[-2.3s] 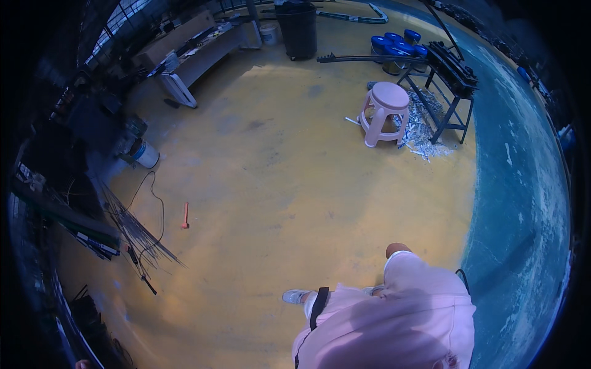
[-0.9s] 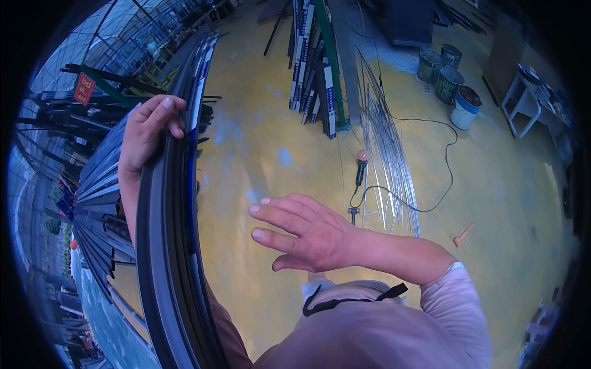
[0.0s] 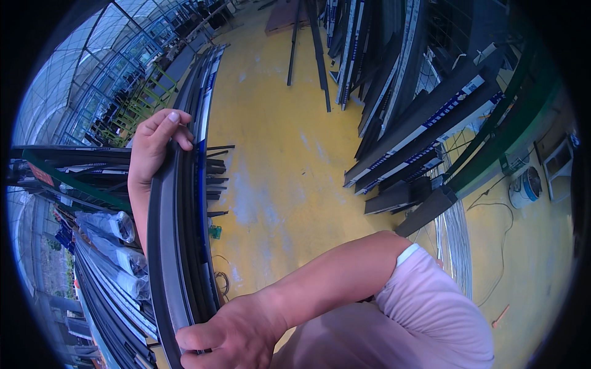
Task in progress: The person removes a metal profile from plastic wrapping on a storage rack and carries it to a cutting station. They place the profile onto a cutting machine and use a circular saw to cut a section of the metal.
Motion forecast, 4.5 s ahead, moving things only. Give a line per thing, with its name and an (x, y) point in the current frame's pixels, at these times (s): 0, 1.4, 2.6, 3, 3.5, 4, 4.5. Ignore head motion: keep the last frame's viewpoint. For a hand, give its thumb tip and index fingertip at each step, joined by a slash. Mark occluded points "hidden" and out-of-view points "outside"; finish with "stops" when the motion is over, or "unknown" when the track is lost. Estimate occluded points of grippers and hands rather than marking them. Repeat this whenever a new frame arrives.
bundle of long dark metal profiles: (180, 231) (210, 16) hidden outside outside outside outside
left hand: (176, 111)/(189, 118) (198, 25)/(188, 24) unknown
right hand: outside (209, 17)/(208, 11) outside outside outside outside outside

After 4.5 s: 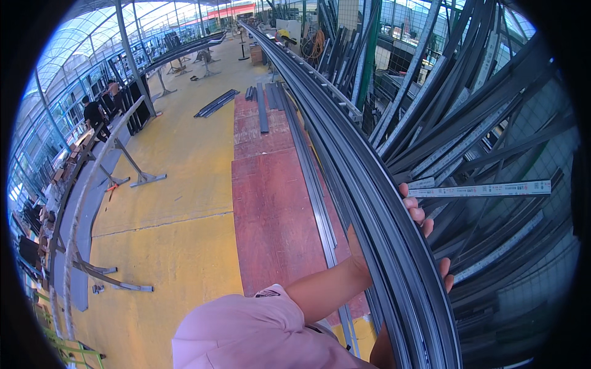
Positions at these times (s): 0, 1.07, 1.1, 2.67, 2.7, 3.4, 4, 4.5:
bundle of long dark metal profiles: (388, 231) (296, 146) (296, 146) (311, 253) (310, 253) (311, 251) (294, 184) (294, 184)
left hand: (372, 207)/(405, 186) (296, 140)/(305, 135) (295, 139)/(304, 134) (304, 243)/(310, 251) (305, 243)/(310, 251) (305, 251)/(303, 251) (313, 245)/(309, 244) (310, 243)/(304, 247)
right hand: (400, 313)/(422, 279) (366, 269)/(366, 279) (365, 269)/(365, 280) (325, 287)/(324, 295) (324, 286)/(324, 293) (309, 265)/(317, 261) (321, 266)/(328, 258) (310, 271)/(320, 260)

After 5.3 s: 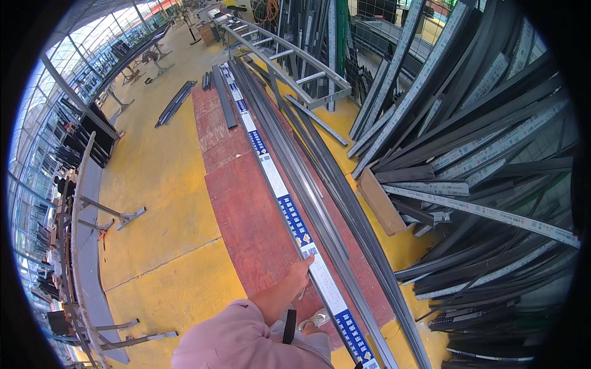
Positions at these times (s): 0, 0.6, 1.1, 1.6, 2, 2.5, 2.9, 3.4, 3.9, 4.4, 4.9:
long metal profile with blue-white film: (309, 249) (294, 197) (355, 174) (411, 214) (409, 216) (392, 204) (323, 36) stops
left hand: (312, 256)/(313, 254) (295, 194)/(299, 195) (246, 226)/(248, 224) (200, 302)/(201, 301) (212, 276)/(211, 275) (199, 267)/(199, 268) (182, 251)/(183, 253) (158, 156)/(160, 158) (146, 163)/(148, 165) (154, 95)/(155, 97) (158, 88)/(158, 89)
right hand: outside/(386, 365) (357, 351)/(381, 337) (390, 292)/(410, 273) (420, 252)/(432, 233) (415, 243)/(425, 226) (405, 240)/(419, 223) (324, 213)/(336, 199) (268, 154)/(273, 153) (229, 80)/(235, 81) (230, 74)/(231, 76) (219, 56)/(222, 56)

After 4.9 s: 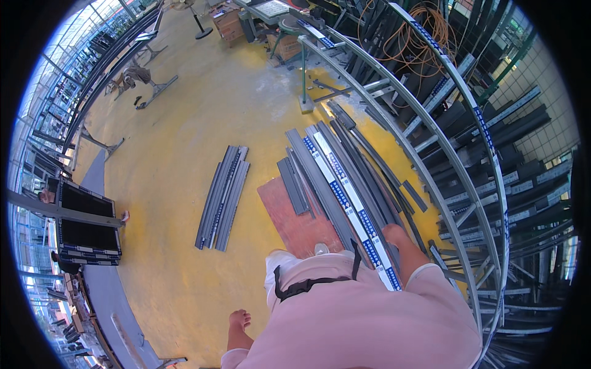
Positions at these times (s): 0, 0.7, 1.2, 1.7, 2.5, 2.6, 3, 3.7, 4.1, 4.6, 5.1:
long metal profile with blue-white film: (485, 129) (485, 129) (485, 129) (485, 129) (485, 129) (485, 129) (485, 129) (485, 129) (370, 11) (409, 51) (388, 87)
short metal profile with blue-white film: (317, 35) (317, 35) (317, 35) (297, 46) (238, 123) (236, 137) (260, 192) (263, 187) stops
left hand: (244, 311)/(245, 313) (157, 100)/(159, 103) (181, 122)/(182, 123) (199, 57)/(199, 58) (263, 49)/(265, 51) (262, 45)/(263, 47) (242, 62)/(242, 63) (335, 28)/(340, 32) (364, 13)/(372, 9) (385, 39)/(399, 36) (339, 60)/(351, 54)
right hand: (381, 233)/(384, 230) (300, 161)/(301, 162) (303, 59)/(307, 57) (300, 52)/(306, 46) (234, 109)/(226, 118) (236, 122)/(227, 133) (256, 176)/(248, 187) (231, 115)/(232, 122) (207, 104)/(207, 108) (229, 117)/(229, 120) (273, 125)/(274, 134)

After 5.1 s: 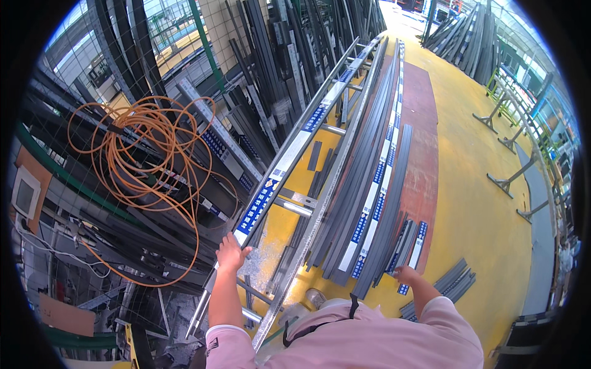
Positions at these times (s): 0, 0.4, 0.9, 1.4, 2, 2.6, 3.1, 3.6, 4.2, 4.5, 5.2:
long metal profile with blue-white film: (295, 150) (304, 201) (286, 231) (265, 302) (263, 290) (255, 284) (252, 280) (251, 284) (261, 270) (253, 275) (251, 272)
left hand: (251, 251)/(228, 235) (262, 298)/(249, 283) (250, 330)/(227, 318) outside outside outside (213, 353)/(227, 353) (215, 353)/(227, 352) (214, 352)/(226, 350) (213, 347)/(226, 347) (213, 342)/(223, 341)
right hand: (394, 277)/(396, 272) (331, 240)/(328, 227) (289, 252)/(264, 246) (268, 324)/(244, 318) (265, 317)/(238, 308) (283, 253)/(263, 247) (272, 262)/(255, 256) (275, 261)/(278, 256) (279, 234)/(278, 240) (259, 268)/(260, 273) outside

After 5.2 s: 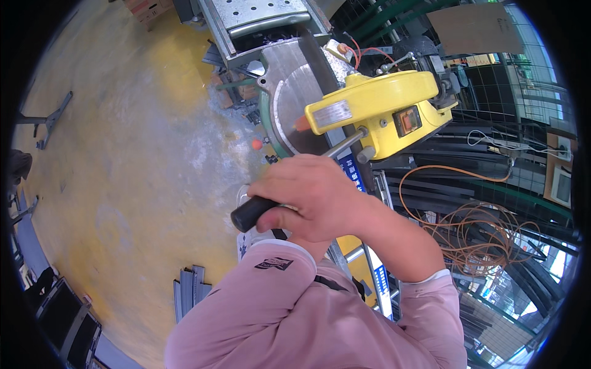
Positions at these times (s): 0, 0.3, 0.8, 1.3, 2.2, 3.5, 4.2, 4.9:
long metal profile with blue-white film: (377, 268) (379, 278) (382, 279) (371, 240) (332, 237) (313, 95) (342, 169) (340, 170)
yellow circular saw head with handle: (371, 103) (358, 112) (368, 100) (431, 92) stops
left hand: (354, 188)/(345, 196) (356, 186)/(347, 199) (352, 184)/(347, 190) (321, 139)/(318, 138) (253, 27)/(260, 17) (268, 10)/(266, 17) (284, 39)/(277, 43) (282, 41)/(279, 40)
right hand: (263, 227)/(262, 200) (244, 209)/(244, 194) (258, 224)/(254, 198) (379, 217)/(396, 204) (339, 269)/(356, 258) (221, 230)/(229, 229) (355, 231)/(354, 225) (403, 208)/(396, 202)

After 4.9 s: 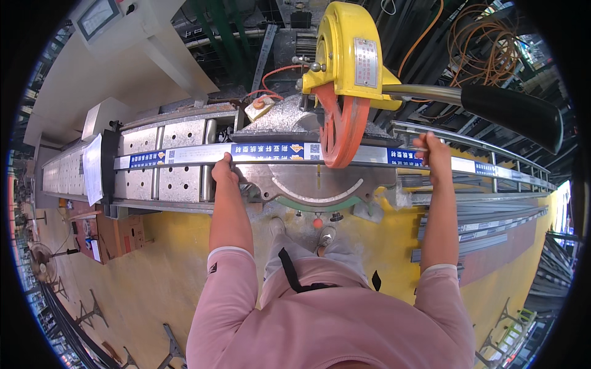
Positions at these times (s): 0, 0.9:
long metal profile with blue-white film: (369, 155) (412, 156)
yellow circular saw head with handle: (351, 69) (327, 144)
left hand: (226, 152)/(224, 153) (225, 142)/(233, 142)
right hand: (433, 137)/(424, 136) (331, 255)/(332, 259)

